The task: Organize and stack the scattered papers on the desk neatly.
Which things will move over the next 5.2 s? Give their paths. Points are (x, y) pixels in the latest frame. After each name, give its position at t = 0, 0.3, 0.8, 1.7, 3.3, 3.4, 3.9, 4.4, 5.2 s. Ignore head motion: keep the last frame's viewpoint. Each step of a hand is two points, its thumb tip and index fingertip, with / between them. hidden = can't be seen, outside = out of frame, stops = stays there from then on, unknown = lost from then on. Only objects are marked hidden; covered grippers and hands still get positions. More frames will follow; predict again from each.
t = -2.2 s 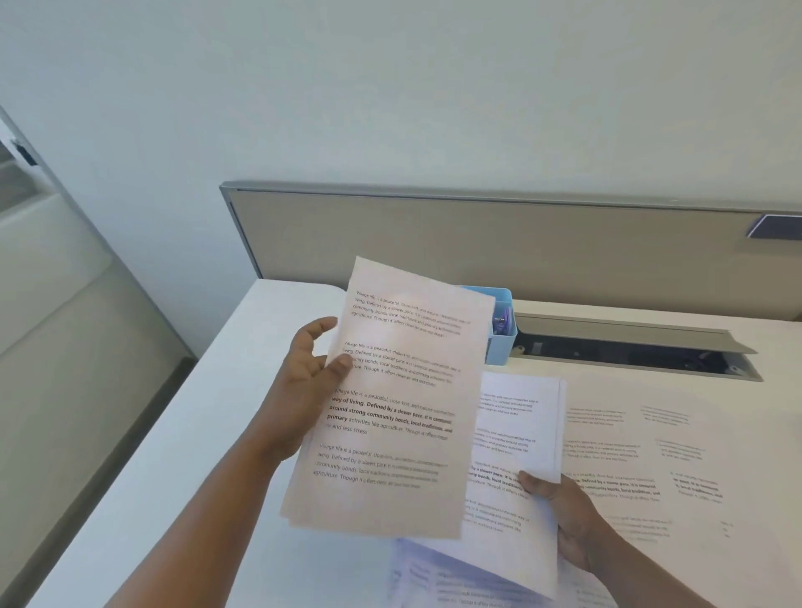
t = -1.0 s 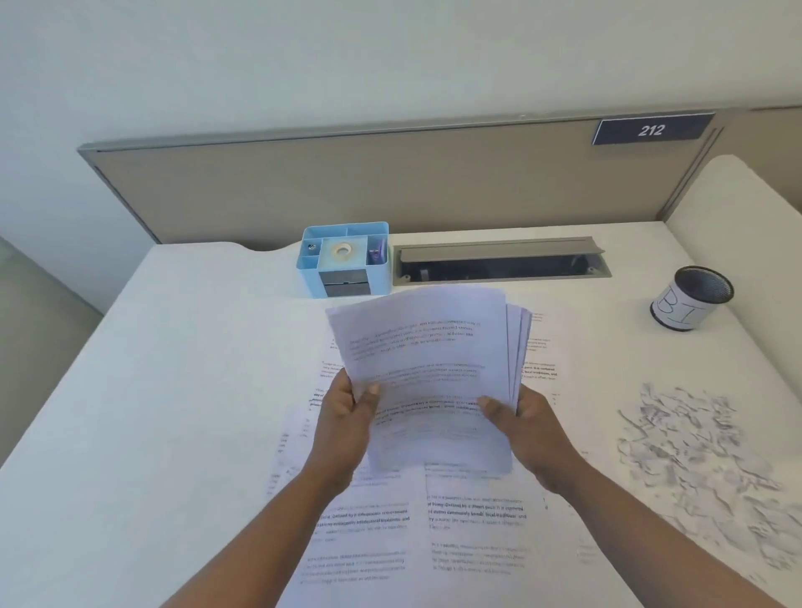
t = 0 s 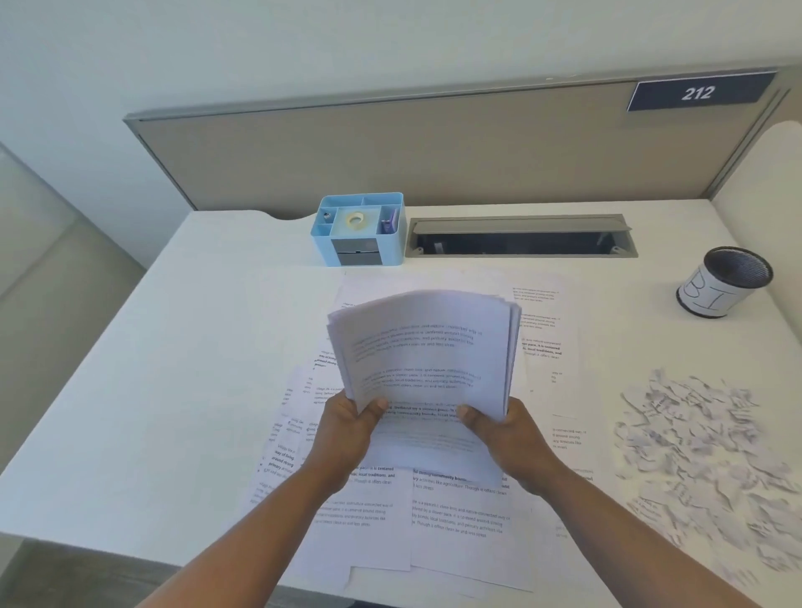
stack of printed papers: (426, 386) (428, 414) (353, 336) (185, 358) (202, 358) (201, 359) (210, 361) (225, 321) (443, 341)
left hand: (383, 401)/(389, 390) (387, 419)/(388, 400) (328, 374)/(321, 354) (132, 391)/(125, 383) (133, 408)/(136, 385) (137, 409)/(139, 388) (153, 402)/(149, 389) (155, 338)/(164, 329) (406, 366)/(406, 348)
right hand: (458, 403)/(451, 395) (451, 419)/(447, 406) (391, 395)/(389, 373) (247, 346)/(226, 343) (270, 376)/(267, 373) (267, 373)/(261, 368) (260, 377)/(265, 364) (276, 336)/(275, 327) (464, 397)/(466, 375)

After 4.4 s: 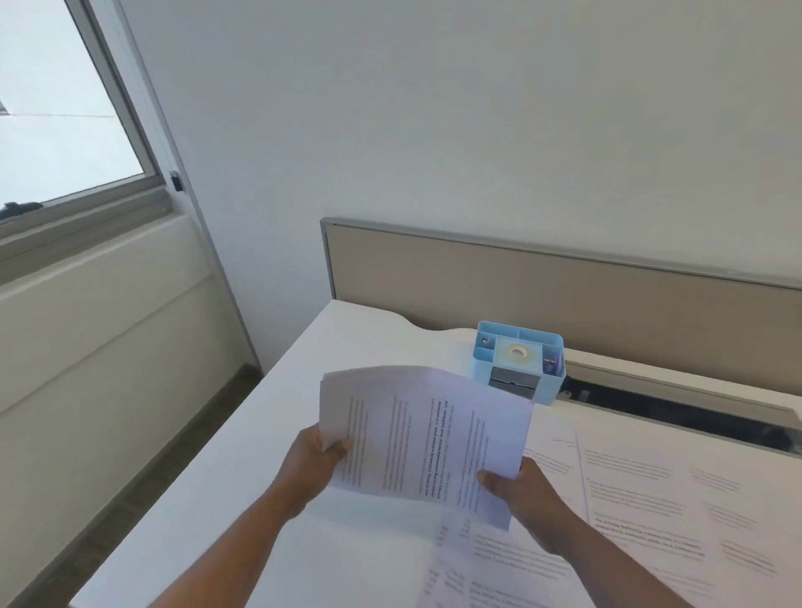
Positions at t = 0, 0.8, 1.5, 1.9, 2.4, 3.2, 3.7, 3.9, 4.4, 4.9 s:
stack of printed papers: (424, 441) (673, 532) (698, 607) (718, 601) (689, 602) outside outside outside outside outside
printed paper sheet: hidden hidden outside outside outside outside (596, 607) (620, 586) outside hidden
left hand: (347, 440)/(358, 432) (631, 554)/(626, 529) (633, 570)/(634, 553) (581, 579)/(550, 542) outside/(482, 544) outside/(480, 586) (487, 521)/(493, 525) (500, 492)/(504, 496) (581, 567)/(575, 570) (587, 564)/(577, 555)
right hand: (480, 474)/(476, 462) outside/(703, 586) outside outside outside outside outside outside outside outside

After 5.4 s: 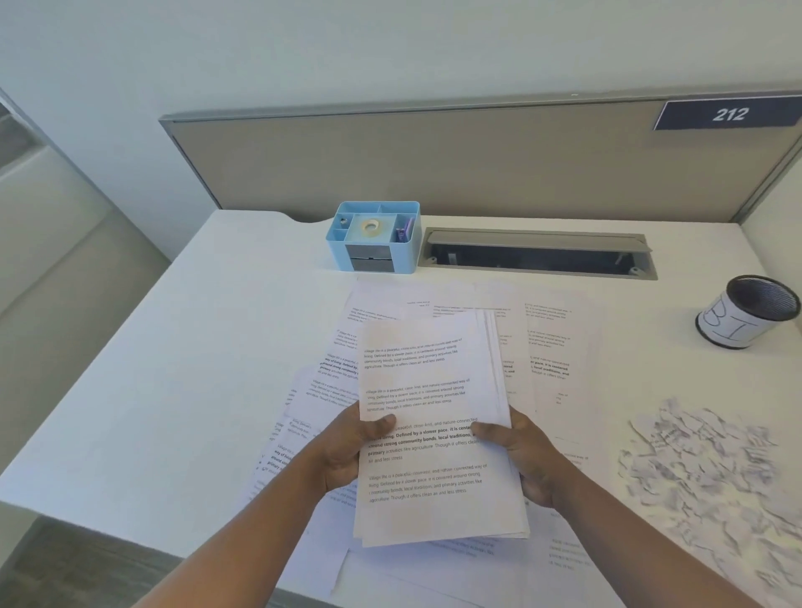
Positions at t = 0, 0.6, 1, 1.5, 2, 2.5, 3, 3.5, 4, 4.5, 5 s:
stack of printed papers: (436, 426) (426, 387) (429, 392) (426, 395) (410, 400) (426, 394) (421, 393) (440, 398) (458, 396) stops
printed paper sheet: (486, 351) (486, 351) (494, 335) (530, 328) (492, 351) (422, 369) (414, 368) hidden hidden hidden hidden
left hand: (400, 426)/(405, 406) (395, 384)/(397, 369) (396, 389)/(398, 375) (397, 394)/(399, 379) (397, 393)/(399, 380) (408, 381)/(403, 376) (395, 389)/(395, 377) (414, 390)/(414, 376) (430, 384)/(430, 374) stops
right hand: (471, 428)/(464, 409) (525, 378)/(540, 361) (512, 377)/(508, 372) (596, 360)/(579, 362) (548, 384)/(533, 380) (478, 399)/(469, 387) (479, 391)/(487, 375) (576, 393)/(602, 382) (573, 378)/(597, 379) (572, 370)/(578, 369) (567, 391)/(572, 383)

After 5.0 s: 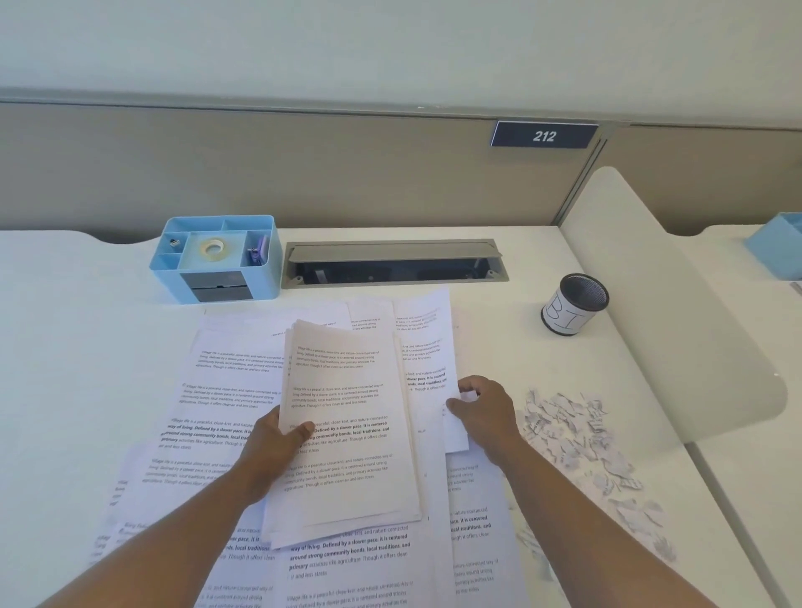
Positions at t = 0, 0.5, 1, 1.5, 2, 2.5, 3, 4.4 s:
stack of printed papers: (345, 429) (344, 427) (346, 426) (345, 431) (332, 470) (301, 476) (321, 465) (367, 407)
pair of printed sheets: (427, 374) (429, 375) (459, 395) (501, 348) (381, 349) (334, 372) (315, 365) hidden
left hand: (311, 423)/(307, 412) (311, 423)/(308, 412) (312, 425)/(310, 413) (312, 426)/(310, 413) (314, 429)/(313, 419) (325, 432)/(321, 418) (328, 434)/(315, 415) (327, 441)/(312, 403)
right hand: (451, 406)/(453, 397) (455, 434)/(454, 426) (527, 407)/(525, 415) (604, 344)/(590, 333) (463, 378)/(453, 365) (413, 370)/(410, 365) (394, 358)/(389, 356) (407, 431)/(404, 398)

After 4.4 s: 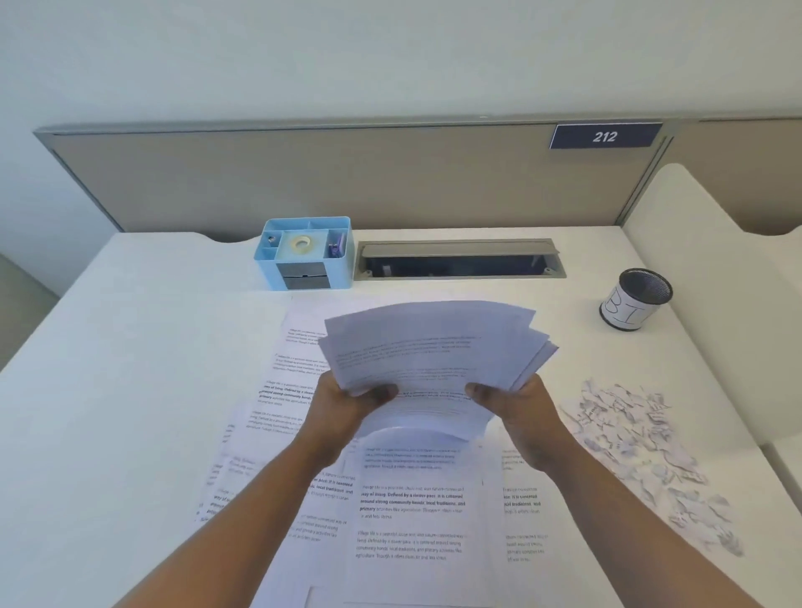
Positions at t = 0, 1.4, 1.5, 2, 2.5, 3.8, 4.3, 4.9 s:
stack of printed papers: (432, 366) (415, 387) (411, 386) (419, 389) (454, 456) (394, 414) (379, 387) (382, 385)
few printed sheets: (411, 504) (411, 504) (411, 504) (411, 504) (411, 504) (288, 387) (267, 360) (254, 350)
left hand: (399, 390)/(387, 360) (382, 362)/(368, 346) (380, 373)/(369, 357) (366, 409)/(373, 388) (376, 485)/(351, 469) (267, 396)/(266, 401) (271, 372)/(258, 367) (256, 361)/(245, 366)
right hand: (466, 389)/(464, 362) (447, 406)/(441, 389) (447, 404)/(441, 385) (450, 414)/(444, 407) (479, 452)/(477, 446) (418, 411)/(417, 402) (397, 389)/(397, 383) (399, 387)/(400, 381)

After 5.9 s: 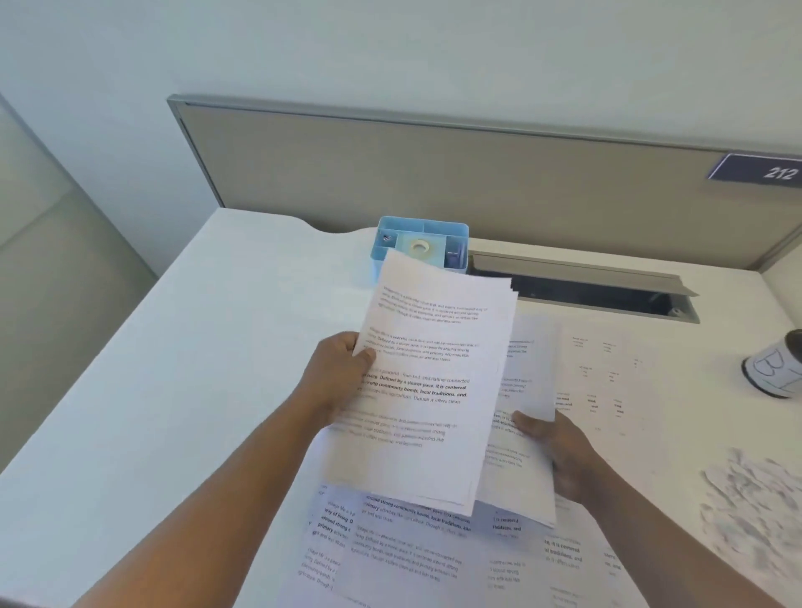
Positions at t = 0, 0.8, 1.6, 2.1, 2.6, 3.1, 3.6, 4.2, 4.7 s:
stack of printed papers: (516, 420) (460, 363) (466, 393) (464, 392) (413, 357) (428, 372) (415, 406) (417, 406) (415, 400)
left hand: (369, 350)/(378, 350) (394, 367)/(400, 351) (400, 395)/(410, 363) (404, 394)/(415, 376) (389, 388)/(383, 370) (342, 395)/(338, 385) (316, 413)/(320, 384) (325, 417)/(334, 387) (329, 414)/(341, 400)
right hand: (509, 423)/(503, 408) (497, 399)/(490, 383) (489, 428)/(490, 392) (484, 427)/(483, 404) (462, 445)/(460, 418) (495, 416)/(488, 400) (485, 431)/(479, 414) (481, 439)/(473, 416) (479, 436)/(474, 411)

